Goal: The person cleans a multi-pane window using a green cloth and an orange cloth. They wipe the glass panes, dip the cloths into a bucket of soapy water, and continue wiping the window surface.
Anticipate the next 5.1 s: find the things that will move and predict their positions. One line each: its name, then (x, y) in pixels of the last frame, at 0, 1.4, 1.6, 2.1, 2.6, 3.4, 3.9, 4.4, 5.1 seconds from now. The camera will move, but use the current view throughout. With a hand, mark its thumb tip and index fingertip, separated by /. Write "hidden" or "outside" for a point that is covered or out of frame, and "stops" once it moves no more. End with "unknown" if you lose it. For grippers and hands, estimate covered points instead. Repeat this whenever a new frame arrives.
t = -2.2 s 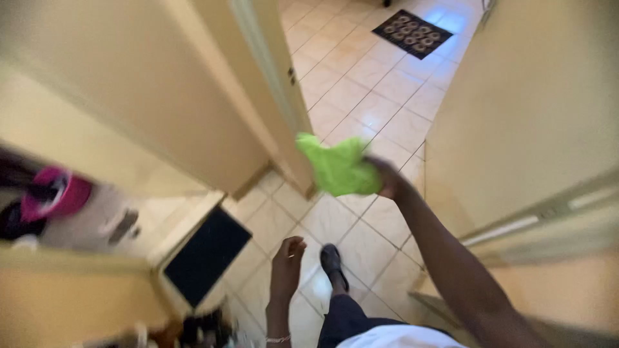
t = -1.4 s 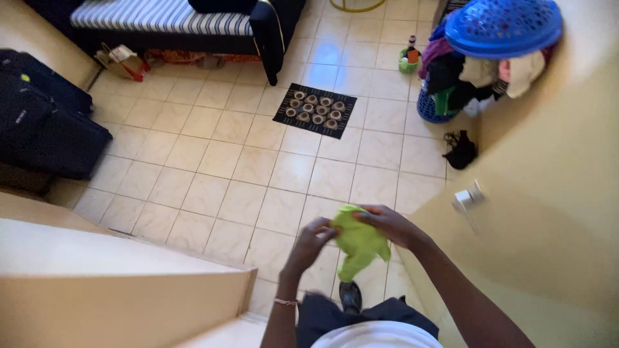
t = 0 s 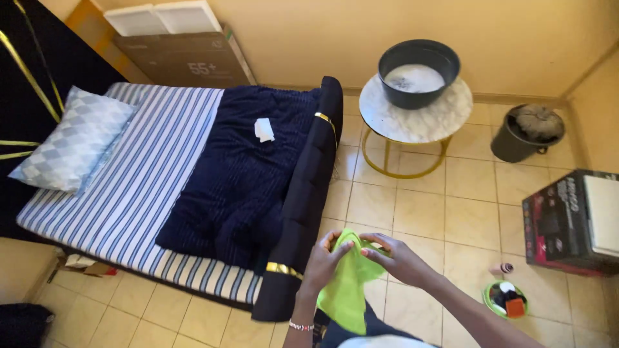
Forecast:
green cloth: (348, 280) (288, 1) outside outside outside outside outside outside outside
left hand: (352, 244)/(349, 238) outside outside outside outside outside outside outside outside
right hand: (364, 253)/(362, 237) (310, 17)/(310, 19) outside outside outside outside outside outside outside

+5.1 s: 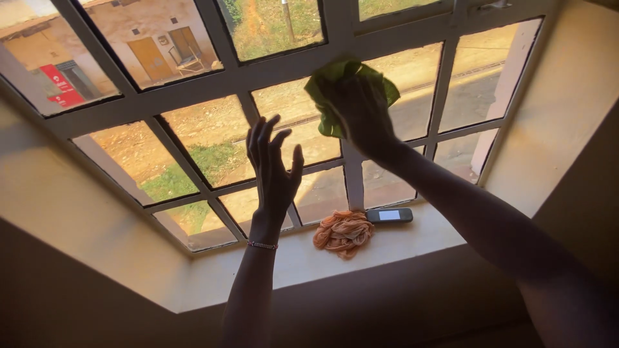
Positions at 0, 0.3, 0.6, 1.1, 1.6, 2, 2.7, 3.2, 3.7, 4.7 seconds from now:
green cloth: (348, 89) (302, 142) (293, 135) (299, 110) (311, 159) (351, 218) (349, 186) (319, 195) (278, 194) (224, 138)
left hand: (299, 147)/(290, 132) (284, 151)/(272, 125) (282, 156)/(264, 124) (270, 160)/(248, 134) (275, 191)/(271, 180) (318, 220)/(328, 208) (304, 212)/(301, 206) (288, 216)/(287, 204) (250, 209)/(247, 200) (228, 198)/(227, 194)
right hand: (322, 118)/(312, 104) (287, 133)/(273, 118) (287, 147)/(269, 132) (275, 126)/(261, 116) (307, 174)/(291, 162) (365, 199)/(346, 194) (342, 204)/(353, 183) (314, 205)/(320, 190) (272, 206)/(269, 191) (228, 178)/(205, 166)

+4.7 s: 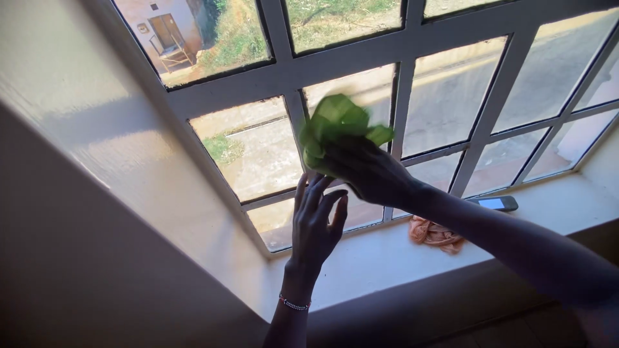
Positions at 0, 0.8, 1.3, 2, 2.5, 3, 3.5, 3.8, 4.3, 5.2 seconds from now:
green cloth: (339, 130) (362, 125) (283, 130) (253, 151) (254, 123) outside (202, 28) (226, 34) outside (341, 28)
left hand: (344, 199)/(343, 195) (344, 190)/(335, 175) (293, 192)/(267, 173) (279, 189)/(264, 171) (281, 192)/(266, 170) (253, 116)/(228, 88) (289, 132)/(269, 107) (305, 130)/(292, 112) (341, 70)/(301, 9) outside
right hand: (337, 176)/(318, 163) (365, 159)/(344, 147) (293, 162)/(270, 155) (277, 179)/(256, 164) (264, 150)/(250, 146) (199, 36)/(148, 20) (228, 60)/(190, 61) (249, 48)/(221, 51) outside (339, 49)/(334, 39)

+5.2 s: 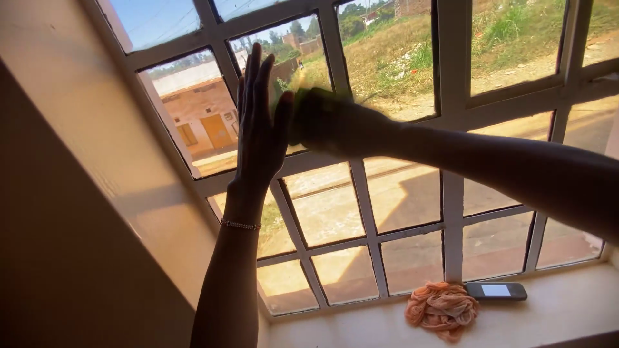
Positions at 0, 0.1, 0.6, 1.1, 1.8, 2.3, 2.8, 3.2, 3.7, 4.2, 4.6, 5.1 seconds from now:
green cloth: (311, 114) (309, 65) (314, 87) (395, 28) (386, 28) outside outside outside outside (596, 8) outside outside
left hand: (286, 94)/(267, 53) (286, 99)/(266, 58) (318, 90)/(292, 55) (364, 62)/(353, 24) (379, 81)/(354, 36) (391, 72)/(377, 29) (483, 43)/outside (497, 47)/outside (508, 45)/(516, 15) (575, 59)/(569, 16) (573, 59)/(565, 25) (583, 62)/(584, 21)
right hand: (310, 128)/(307, 121) (303, 117)/(285, 103) (309, 125)/(301, 116) (382, 111)/(375, 72) (388, 91)/(368, 73) (478, 18)/outside (535, 5)/outside (536, 4)/outside outside (611, 5)/outside outside outside

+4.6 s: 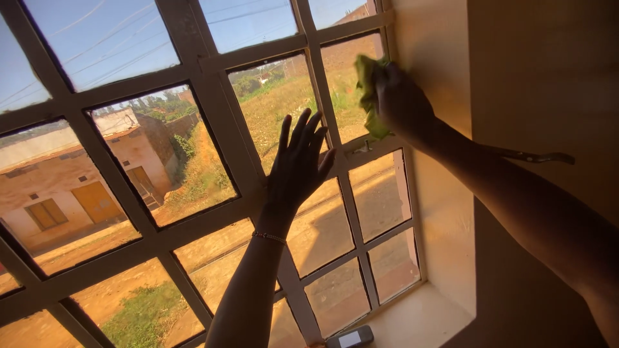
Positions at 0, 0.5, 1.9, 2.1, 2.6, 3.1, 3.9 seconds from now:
green cloth: (372, 92) (356, 107) (350, 102) (349, 111) (371, 88) (277, 105) outside
left hand: (337, 150)/(325, 128) (342, 153)/(331, 127) (337, 151)/(327, 125) (336, 150)/(327, 124) (335, 150)/(325, 116) (315, 142)/(286, 104) (307, 79)/(293, 43)
right hand: (366, 96)/(372, 81) (349, 106)/(361, 82) (348, 101)/(349, 75) (346, 113)/(344, 83) (371, 85)/(365, 61) (288, 136)/(276, 112) outside

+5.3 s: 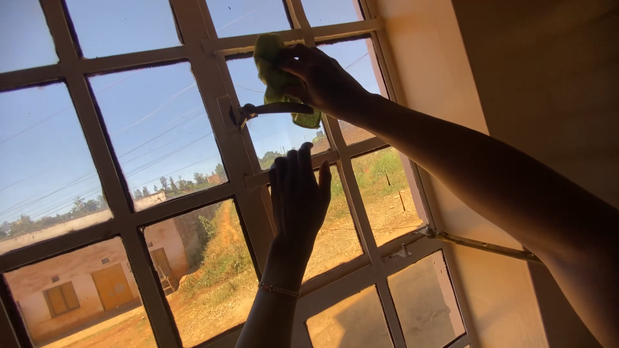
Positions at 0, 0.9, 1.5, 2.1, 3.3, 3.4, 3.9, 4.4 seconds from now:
green cloth: (280, 77) (274, 139) (317, 154) (290, 213) (71, 136) (68, 173) (19, 141) outside
left hand: (328, 164)/(311, 152) (310, 177)/(307, 163) (318, 223)/(318, 212) (284, 251)/(270, 219) (113, 223)/(60, 182) (114, 217)/(71, 175) (31, 268)/outside outside
right hand: (284, 90)/(274, 66) (293, 153)/(266, 144) (319, 143)/(310, 155) (303, 209)/(288, 208) (89, 166)/(33, 133) (95, 210)/(39, 183) (39, 158)/outside (17, 198)/outside

